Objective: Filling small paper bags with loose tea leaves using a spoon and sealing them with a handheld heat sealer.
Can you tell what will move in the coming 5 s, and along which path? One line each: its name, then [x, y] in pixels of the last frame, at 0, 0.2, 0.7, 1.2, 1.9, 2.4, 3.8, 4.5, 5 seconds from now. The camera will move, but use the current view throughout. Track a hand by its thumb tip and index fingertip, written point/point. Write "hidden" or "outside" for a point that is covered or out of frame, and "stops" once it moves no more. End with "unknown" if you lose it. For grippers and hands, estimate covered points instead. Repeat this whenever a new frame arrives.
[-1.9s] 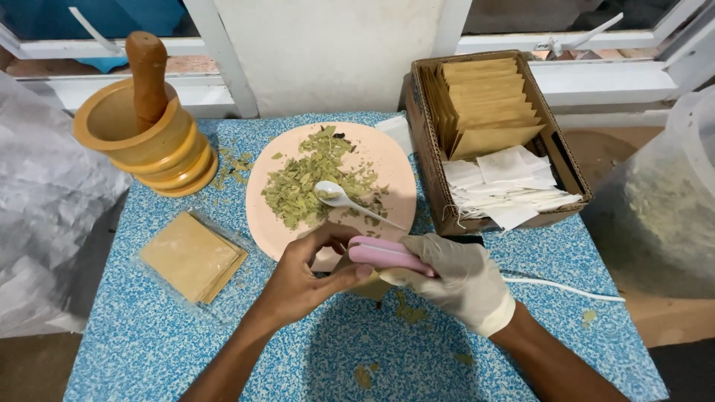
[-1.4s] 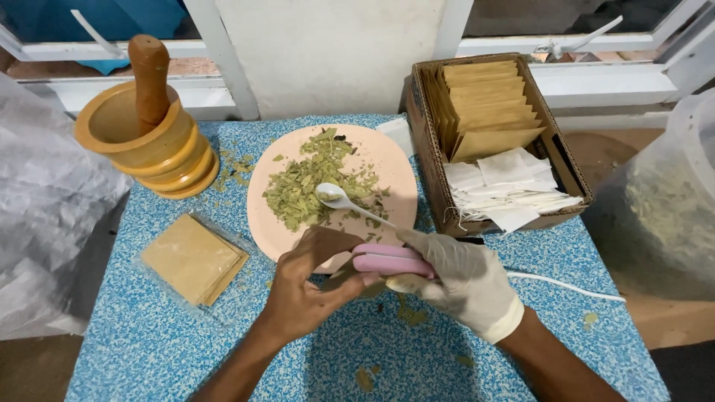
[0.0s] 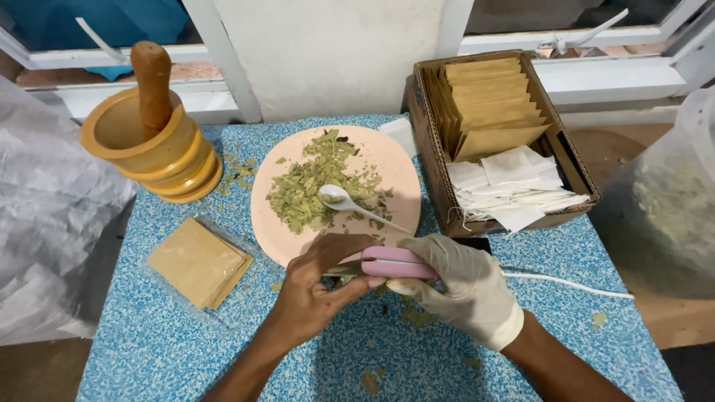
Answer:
pink handheld heat sealer: [402, 264] [402, 266] [404, 267] [404, 267] [403, 267] [403, 267] [404, 266] [406, 265] [421, 251]
brown paper tea pouch: [355, 270] [355, 272] [356, 270] [356, 269] [355, 270] [355, 270] [356, 269] [359, 270] [372, 261]
left hand: [369, 280]/[369, 243] [370, 281]/[371, 247] [374, 278]/[375, 252] [369, 277]/[375, 257] [368, 276]/[375, 259] [369, 275]/[374, 261] [369, 275]/[373, 258] stops
right hand: [393, 289]/[406, 251] [393, 291]/[406, 252] [390, 291]/[405, 254] [391, 294]/[414, 259] [392, 295]/[407, 254] [393, 293]/[403, 251] [394, 292]/[399, 250] [394, 286]/[400, 252] [411, 270]/[399, 236]

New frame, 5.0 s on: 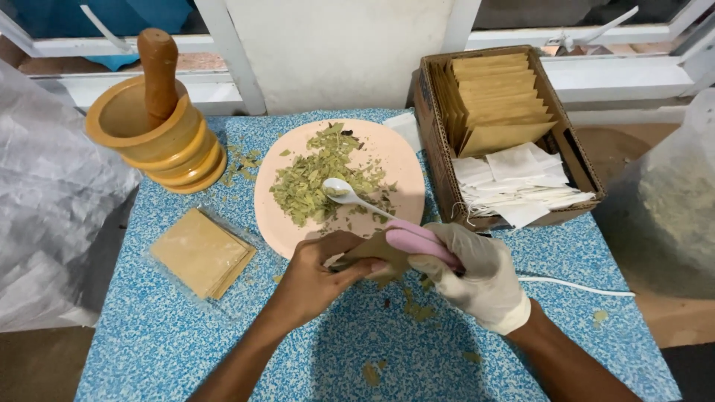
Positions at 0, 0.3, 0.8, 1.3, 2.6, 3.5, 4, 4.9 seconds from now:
pink handheld heat sealer: [426, 245] [434, 231] [412, 249] [424, 240] [430, 230] stops
left hand: [380, 267]/[378, 248] [371, 260]/[373, 245] [379, 271]/[382, 252] [379, 266]/[378, 249] [368, 241]/[372, 240] stops
right hand: [416, 263]/[404, 229] [423, 256]/[417, 219] [395, 274]/[395, 235] [410, 262]/[400, 227] [417, 243]/[419, 229] [410, 238]/[414, 239] [413, 237]/[420, 239] [418, 236]/[424, 242]

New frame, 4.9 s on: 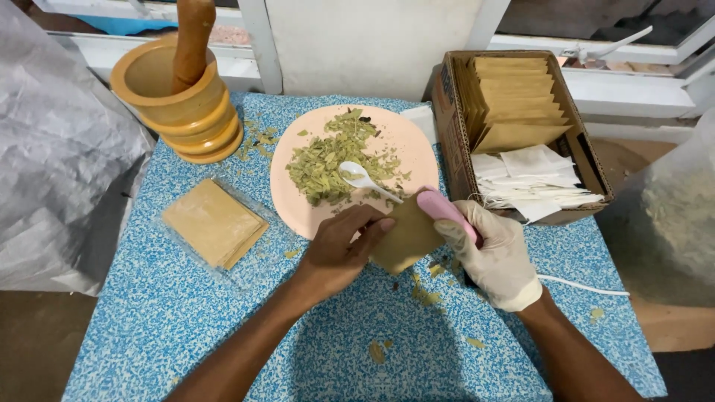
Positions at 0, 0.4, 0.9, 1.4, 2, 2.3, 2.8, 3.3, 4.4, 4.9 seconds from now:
left hand: [387, 224]/[388, 233] [384, 224]/[383, 232] [387, 229]/[385, 234] [390, 226]/[382, 229] [388, 231]/[387, 217] [390, 232]/[385, 219] [389, 228]/[389, 223] [387, 226]/[382, 219] [387, 221]/[381, 224] [382, 221]/[383, 226]
right hand: [438, 223]/[441, 229] [441, 222]/[439, 225] [440, 223]/[438, 230] [440, 225]/[438, 232] [443, 229]/[434, 223] [443, 229]/[435, 221] [441, 228]/[432, 218] [440, 228]/[434, 221] [437, 221]/[438, 216] [435, 221]/[438, 216]

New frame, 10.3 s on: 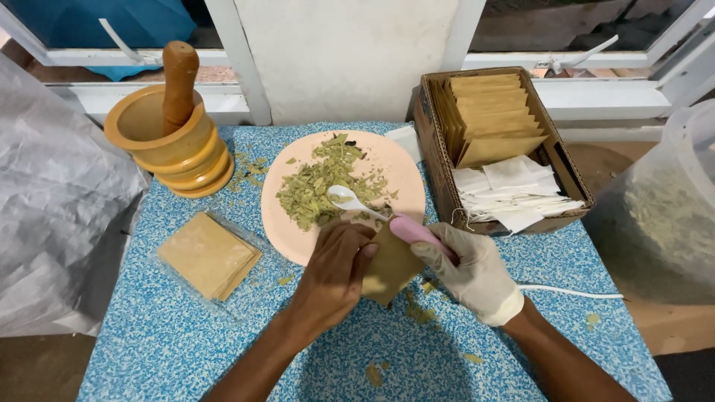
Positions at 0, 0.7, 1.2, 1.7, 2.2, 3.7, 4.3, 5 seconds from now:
pink handheld heat sealer: [422, 238] [424, 237] [425, 236] [426, 234] [432, 228] [443, 214] [432, 222] [420, 233]
brown paper tea pouch: [391, 265] [390, 261] [391, 255] [391, 256] [394, 252] [400, 239] [395, 239] [390, 259]
left hand: [375, 252]/[369, 252] [373, 251]/[370, 253] [371, 244]/[371, 241] [371, 245]/[369, 247] [371, 246]/[370, 245] [370, 241]/[352, 248] [368, 240]/[362, 236] [368, 248]/[369, 242]
right hand: [416, 250]/[411, 236] [417, 251]/[407, 225] [411, 241]/[408, 241] [421, 239]/[418, 238] [425, 237]/[421, 233] [424, 215]/[421, 220] [421, 227]/[417, 234] [412, 252]/[404, 240]

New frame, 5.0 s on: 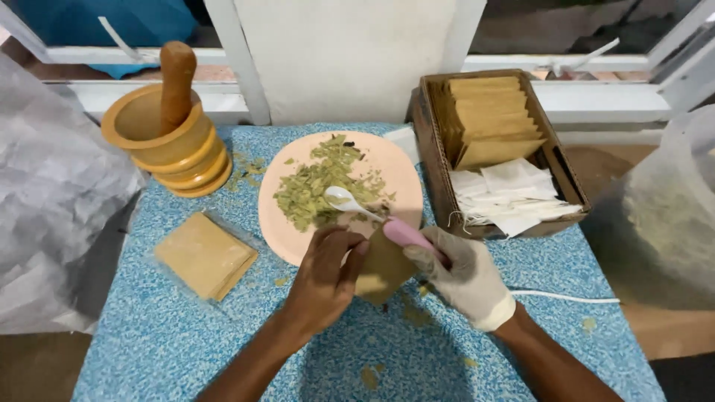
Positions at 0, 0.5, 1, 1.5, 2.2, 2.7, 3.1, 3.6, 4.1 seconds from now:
pink handheld heat sealer: [414, 240] [413, 246] [420, 244] [541, 291] [569, 303] stops
brown paper tea pouch: [384, 266] [382, 266] [378, 259] [381, 252] [394, 232] [490, 163] [508, 148] [497, 149] [501, 143]
left hand: [362, 254]/[363, 249] [360, 255]/[364, 248] [354, 250]/[358, 244] [352, 247]/[360, 246] [372, 236]/[375, 227] [478, 162]/[483, 145] [498, 136]/[502, 135] [491, 142]/[489, 139] [491, 152]/[489, 137]
right hand: [406, 259]/[398, 247] [408, 267]/[400, 249] [413, 264]/[409, 239] [521, 305]/[525, 256] [526, 276]/[564, 207] [491, 161]/[510, 160] [510, 143]/[509, 128] [506, 146]/[498, 138] [503, 154]/[505, 142]

